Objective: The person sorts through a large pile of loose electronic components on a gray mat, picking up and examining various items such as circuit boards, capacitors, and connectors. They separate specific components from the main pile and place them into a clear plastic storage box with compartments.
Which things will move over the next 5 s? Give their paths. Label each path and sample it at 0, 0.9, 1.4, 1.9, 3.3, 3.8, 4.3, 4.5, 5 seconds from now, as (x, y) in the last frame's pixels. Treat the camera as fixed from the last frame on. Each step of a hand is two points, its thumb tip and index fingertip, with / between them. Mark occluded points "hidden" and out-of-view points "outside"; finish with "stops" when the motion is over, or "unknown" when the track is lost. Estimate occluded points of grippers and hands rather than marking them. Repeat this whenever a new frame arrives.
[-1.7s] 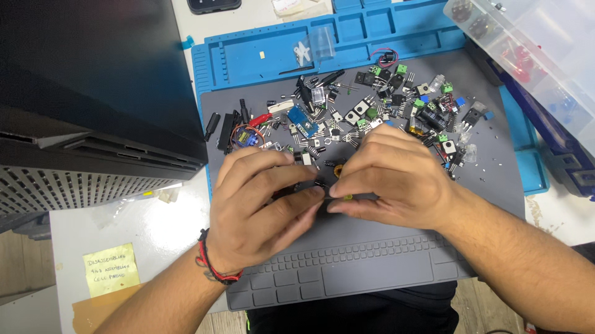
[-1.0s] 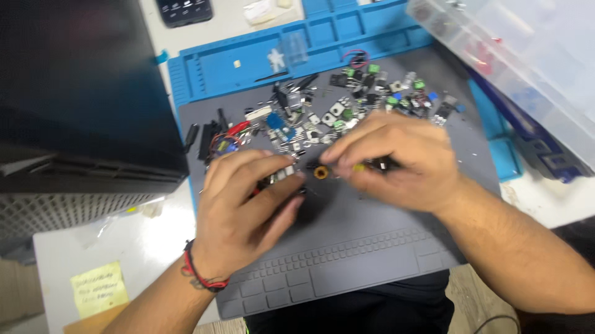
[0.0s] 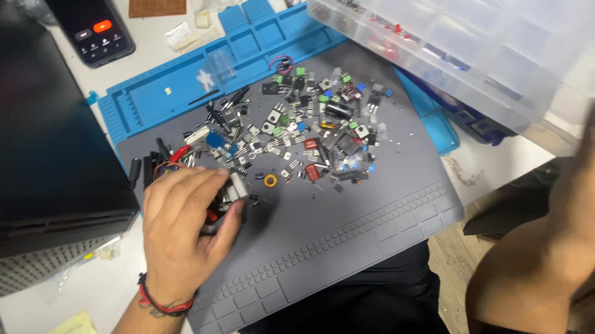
left hand: (239, 200)/(224, 177) (217, 199)/(201, 160) (208, 198)/(207, 172) (214, 191)/(210, 176) (216, 198)/(215, 198) (217, 196)/(214, 200) (216, 198)/(213, 203) (216, 195)/(209, 195) (214, 197)/(208, 203)
right hand: (551, 98)/(563, 84) (249, 165)/(222, 164) (236, 179)/(238, 165) (246, 167)/(238, 171) (227, 191)/(225, 186) (223, 189)/(226, 189) (222, 189)/(226, 186) (225, 183)/(230, 181) (223, 188)/(226, 191)

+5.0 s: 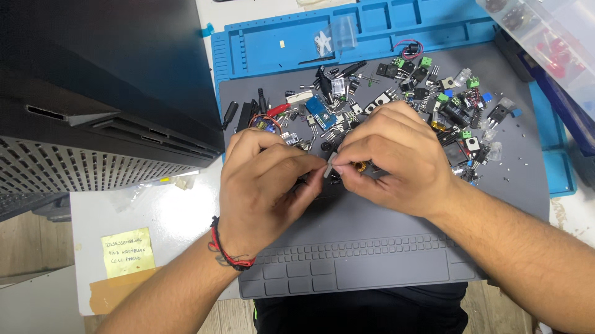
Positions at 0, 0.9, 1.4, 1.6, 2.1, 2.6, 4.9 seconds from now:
left hand: (324, 163)/(319, 167) (331, 173)/(325, 170) (328, 174)/(322, 175) (329, 174)/(323, 175) (333, 178)/(324, 178) (327, 173)/(324, 178) (279, 154)/(298, 136)
right hand: (336, 156)/(338, 161) (342, 161)/(345, 155) (340, 163)/(343, 151) (340, 164)/(340, 152) (339, 169)/(333, 152) (337, 170)/(336, 159) outside/(593, 165)

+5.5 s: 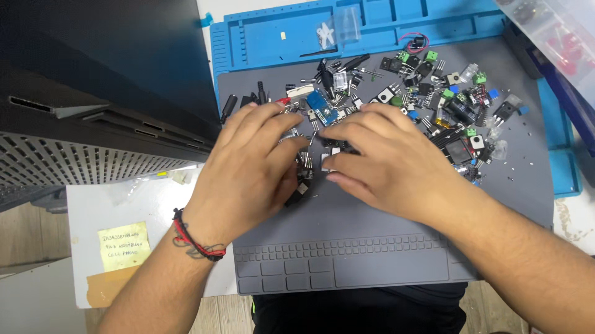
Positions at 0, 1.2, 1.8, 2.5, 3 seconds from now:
left hand: (290, 163)/(301, 144) (290, 174)/(293, 161) (287, 161)/(304, 145) (320, 164)/(322, 160) (325, 172)/(317, 165)
right hand: (329, 173)/(330, 168) (321, 175)/(323, 169) (322, 168)/(324, 166) (327, 162)/(336, 157) (336, 161)/(336, 165)

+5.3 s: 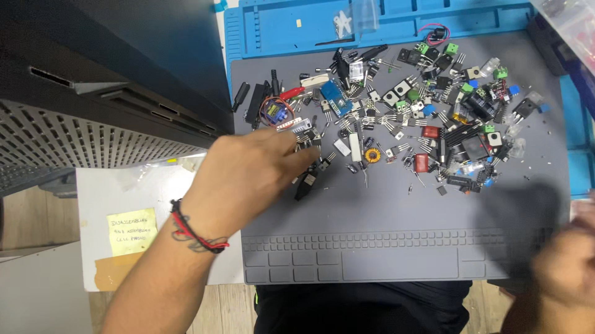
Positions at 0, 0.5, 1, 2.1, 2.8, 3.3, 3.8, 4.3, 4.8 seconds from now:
left hand: (291, 161)/(309, 155) (308, 167)/(290, 176) (294, 157)/(286, 174) (346, 178)/(351, 170) (352, 180)/(356, 167) (353, 178)/(355, 176) (358, 183)/(359, 176) (348, 177)/(348, 172) (348, 178)/(352, 176)
right hand: (566, 232)/(580, 225) (533, 194)/(522, 197) (533, 191)/(523, 197) (484, 199)/(481, 184) (364, 174)/(364, 169) (365, 171)/(369, 160) (366, 172)/(376, 165) (367, 173)/(377, 157) (370, 178)/(364, 170)

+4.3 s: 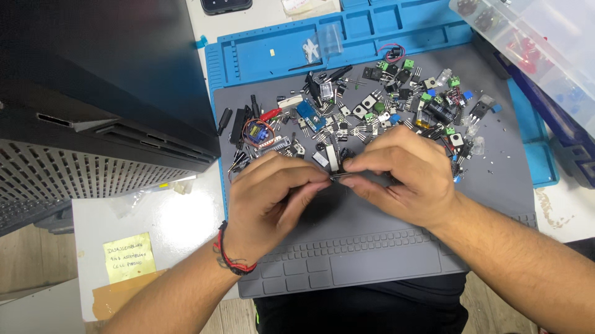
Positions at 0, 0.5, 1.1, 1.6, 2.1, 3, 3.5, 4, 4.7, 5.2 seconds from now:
green LED: (334, 177) (334, 181) (334, 182) (346, 174) hidden hidden hidden hidden hidden hidden
left hand: (324, 183)/(324, 179) (323, 183)/(327, 182) (329, 184)/(323, 183) (335, 202)/(332, 174) (334, 187)/(330, 170) (326, 183)/(320, 167) (284, 162)/(242, 113) (281, 162)/(230, 113) (254, 151)/(209, 108) (325, 175)/(303, 136)
right hand: (343, 179)/(350, 164) (346, 183)/(340, 176) (339, 183)/(347, 179) (367, 176)/(372, 169) outside unknown

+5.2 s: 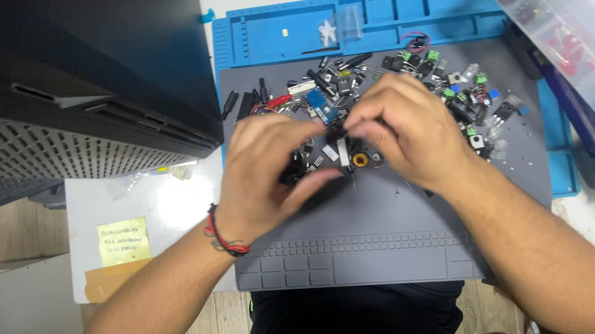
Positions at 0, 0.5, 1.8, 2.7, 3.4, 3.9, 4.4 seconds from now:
small silver component with leads: (343, 131) (325, 155) (331, 153) (325, 152) (330, 154) (333, 157) (333, 159)
left hand: (340, 173)/(320, 130) (324, 158)/(324, 153) (324, 160)/(322, 151) (316, 151)/(320, 155) (324, 157)/(322, 159) (325, 167)/(326, 164) (322, 163)/(325, 163)
right hand: (352, 125)/(353, 122) (333, 163)/(329, 156) (336, 146)/(346, 143) (334, 151)/(334, 151) (334, 146)/(341, 145) (338, 153)/(349, 153) (337, 157)/(342, 145)

